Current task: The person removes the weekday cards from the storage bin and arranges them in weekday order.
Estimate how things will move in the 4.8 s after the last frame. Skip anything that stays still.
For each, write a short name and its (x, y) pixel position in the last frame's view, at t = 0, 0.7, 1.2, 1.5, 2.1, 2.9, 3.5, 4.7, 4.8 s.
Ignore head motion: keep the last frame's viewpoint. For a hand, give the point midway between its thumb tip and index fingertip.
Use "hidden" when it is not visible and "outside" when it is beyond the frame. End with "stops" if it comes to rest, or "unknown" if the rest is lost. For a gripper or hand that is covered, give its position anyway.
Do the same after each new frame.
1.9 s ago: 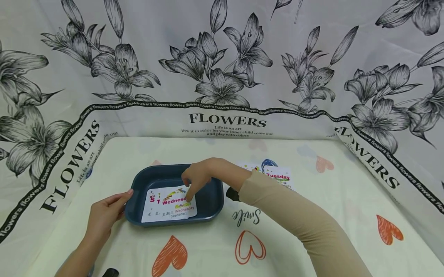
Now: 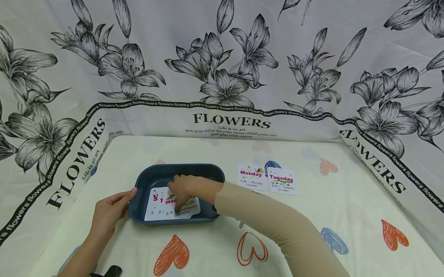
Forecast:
Wednesday card: (182, 202) (182, 202) (180, 202) (178, 202) (178, 202) (179, 188) (196, 184) (260, 176) (267, 176)
right hand: (165, 201) (166, 206) (165, 205) (163, 206) (161, 206) (164, 191) (180, 185) (246, 177) (253, 177)

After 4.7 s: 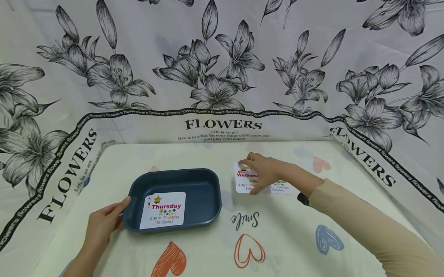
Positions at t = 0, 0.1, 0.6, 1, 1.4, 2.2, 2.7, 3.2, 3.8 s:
Wednesday card: (253, 178) (259, 177) (285, 178) (300, 181) (306, 182) (308, 183) stops
right hand: (239, 179) (246, 179) (273, 179) (287, 181) (293, 183) (294, 186) (293, 186) (271, 177) (241, 177)

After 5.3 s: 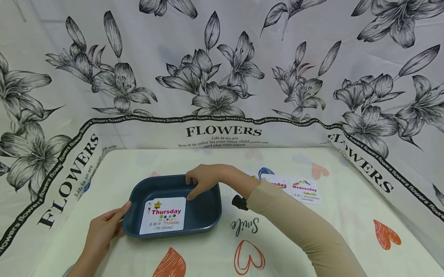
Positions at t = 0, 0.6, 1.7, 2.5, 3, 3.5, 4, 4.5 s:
Thursday card: (166, 215) (166, 215) (166, 215) (165, 215) (166, 214) (166, 213) (165, 211) (179, 198)
right hand: (182, 193) (162, 198) (153, 215) (154, 221) (154, 217) (154, 217) (151, 216) (167, 200)

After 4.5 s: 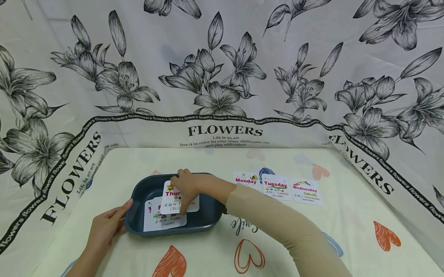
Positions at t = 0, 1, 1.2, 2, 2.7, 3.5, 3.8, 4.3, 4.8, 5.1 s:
Thursday card: (180, 196) (233, 184) (243, 182) (255, 200) (253, 208) (253, 207) (253, 206) (253, 206) (247, 207) (247, 207)
right hand: (169, 199) (222, 185) (231, 184) (243, 204) (241, 214) (240, 216) (239, 216) (249, 213) (252, 210) (246, 208)

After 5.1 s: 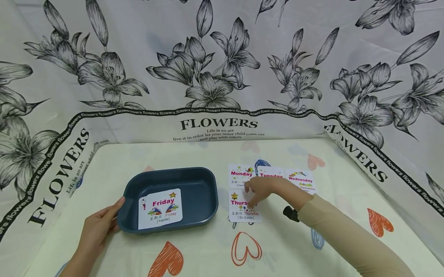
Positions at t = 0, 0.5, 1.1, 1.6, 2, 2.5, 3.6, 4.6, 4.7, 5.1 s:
right hand: (242, 202) (229, 194) (201, 187) (166, 197) (156, 199) (152, 204) (151, 213) (149, 212) (148, 211) (147, 208)

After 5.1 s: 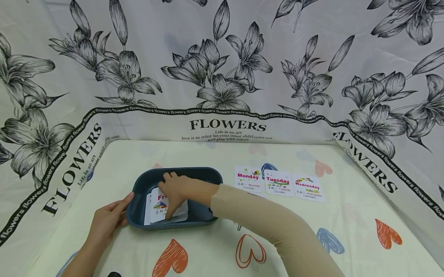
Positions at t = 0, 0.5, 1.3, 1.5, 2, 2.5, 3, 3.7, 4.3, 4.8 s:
Friday card: (169, 203) (175, 200) (207, 188) (220, 186) (250, 187) (278, 192) (286, 201) (286, 210) stops
right hand: (156, 205) (162, 202) (196, 190) (209, 188) (239, 190) (268, 194) (277, 203) (276, 213) (279, 211) (286, 212)

